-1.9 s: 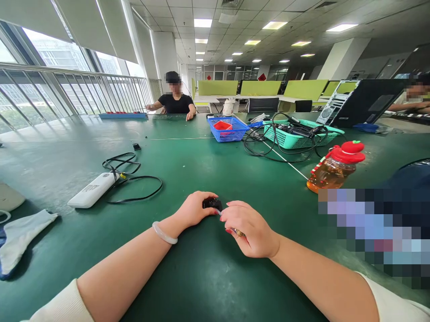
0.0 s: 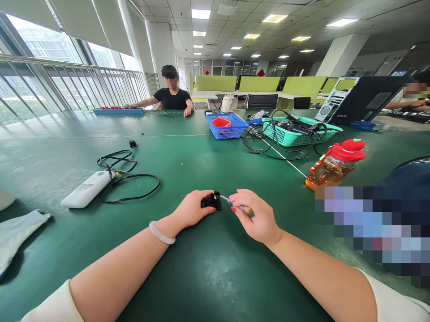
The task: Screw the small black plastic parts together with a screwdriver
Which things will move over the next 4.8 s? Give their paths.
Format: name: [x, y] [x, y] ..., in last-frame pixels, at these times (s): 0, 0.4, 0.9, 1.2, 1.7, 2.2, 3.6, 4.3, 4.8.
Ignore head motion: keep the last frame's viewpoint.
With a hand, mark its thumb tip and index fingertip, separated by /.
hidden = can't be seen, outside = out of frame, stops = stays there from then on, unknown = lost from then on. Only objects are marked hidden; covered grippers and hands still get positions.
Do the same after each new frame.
small silver screwdriver: [238, 205] [242, 195] [240, 198] [238, 203] [240, 202] [247, 191] [245, 189] [223, 213] [223, 211]
black plastic housing: [211, 202] [212, 204] [212, 204] [212, 204] [212, 204] [211, 198] [213, 209] [148, 227] [96, 237]
small black plastic insert: [216, 195] [227, 191] [227, 191] [227, 191] [227, 191] [227, 191] [220, 209] [143, 219] [63, 228]
left hand: [214, 209]/[217, 194] [214, 210]/[218, 195] [213, 211]/[218, 194] [213, 212]/[219, 194] [215, 212]/[219, 195] [212, 199]/[216, 186] [219, 213]/[219, 206] [151, 230]/[158, 218] [76, 220]/[85, 212]
right hand: [236, 206]/[232, 208] [244, 192]/[243, 193] [239, 195]/[238, 197] [238, 202]/[235, 202] [240, 202]/[238, 202] [249, 192]/[248, 191] [246, 187]/[244, 187] [223, 216]/[221, 219] [224, 215]/[222, 219]

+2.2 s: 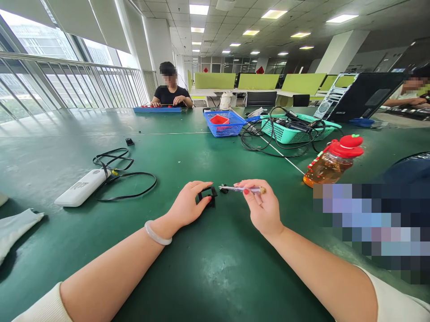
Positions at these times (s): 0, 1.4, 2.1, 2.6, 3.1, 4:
small silver screwdriver: [243, 189] [242, 187] [220, 211] stops
black plastic housing: [208, 196] [210, 207] [143, 225] [90, 236] [90, 236] [93, 235]
small black plastic insert: [224, 189] [216, 207] [137, 217] [52, 228] hidden hidden
left hand: [208, 197]/[213, 183] [215, 211]/[216, 204] [146, 229]/[154, 216] [68, 219]/[77, 211] [83, 223]/[93, 217] [93, 225]/[93, 227]
right hand: [245, 189]/[244, 188] [242, 184]/[240, 185] [220, 213]/[218, 217] stops

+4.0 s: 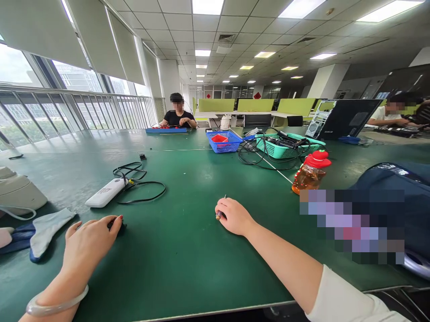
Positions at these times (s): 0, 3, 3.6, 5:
left hand: [119, 219]/[117, 223] [113, 220]/[115, 215] [116, 215]/[111, 216] unknown

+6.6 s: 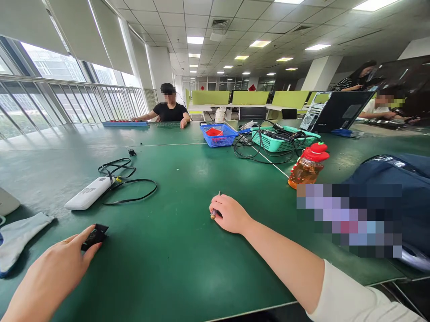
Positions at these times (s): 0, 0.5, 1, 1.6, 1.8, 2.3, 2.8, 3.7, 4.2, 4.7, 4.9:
small silver screwdriver: [214, 210] [215, 210] [212, 211] [214, 225] [213, 227] [208, 228] stops
black plastic housing: [95, 236] [108, 231] [121, 226] [205, 203] [202, 203] stops
right hand: [216, 213]/[212, 216] [215, 213]/[213, 216] [214, 216]/[208, 218] [215, 233]/[202, 234] [214, 232]/[202, 235] [211, 230]/[204, 236] [211, 228]/[204, 234] [206, 228]/[206, 232] [211, 226]/[203, 232] [208, 230]/[202, 235] [208, 229]/[201, 235]

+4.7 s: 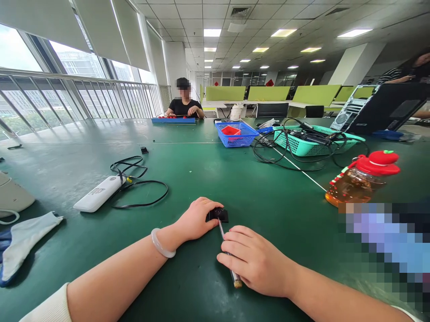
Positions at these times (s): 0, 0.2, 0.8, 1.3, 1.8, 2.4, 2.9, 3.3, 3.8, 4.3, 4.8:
small silver screwdriver: [228, 254] [227, 253] [241, 225] [237, 232] [244, 219] [249, 208] [243, 217] [246, 219] [242, 228] [242, 217] [262, 204]
small black plastic insert: hidden hidden hidden hidden hidden [224, 205] [236, 208] stops
left hand: [218, 222]/[224, 209] [218, 220]/[224, 208] [217, 218]/[222, 205] [216, 217]/[221, 204] [217, 216]/[220, 202] [216, 217]/[221, 202] [217, 217]/[220, 203] [217, 218]/[219, 202] [218, 221]/[221, 204] [218, 215]/[221, 201] [203, 205]/[209, 201]
right hand: [229, 257]/[221, 262] [229, 255]/[219, 260] [238, 224]/[234, 225] [236, 230]/[232, 235] [242, 219]/[240, 223] [247, 203]/[245, 206] [238, 215]/[235, 218] [243, 217]/[241, 222] [239, 227]/[236, 232] [241, 217]/[238, 221] [261, 200]/[258, 204]

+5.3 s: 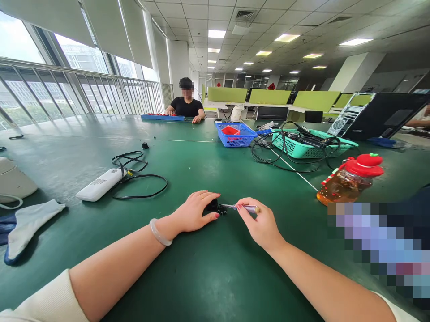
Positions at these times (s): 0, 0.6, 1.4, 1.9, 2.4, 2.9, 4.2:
small silver screwdriver: [241, 207] [249, 203] [244, 207] stops
black plastic housing: [212, 208] [219, 217] [112, 231] [105, 226] stops
small black plastic insert: [222, 210] [227, 217] [124, 231] [99, 213] [95, 215] [96, 214] [89, 222]
left hand: [218, 215]/[220, 196] [226, 222]/[229, 214] [124, 233]/[133, 221] [103, 216]/[109, 203] [103, 215]/[104, 210] [98, 213]/[102, 206] [97, 220]/[101, 210]
right hand: [240, 203]/[237, 208] [248, 199]/[245, 203] [242, 205]/[239, 210] stops

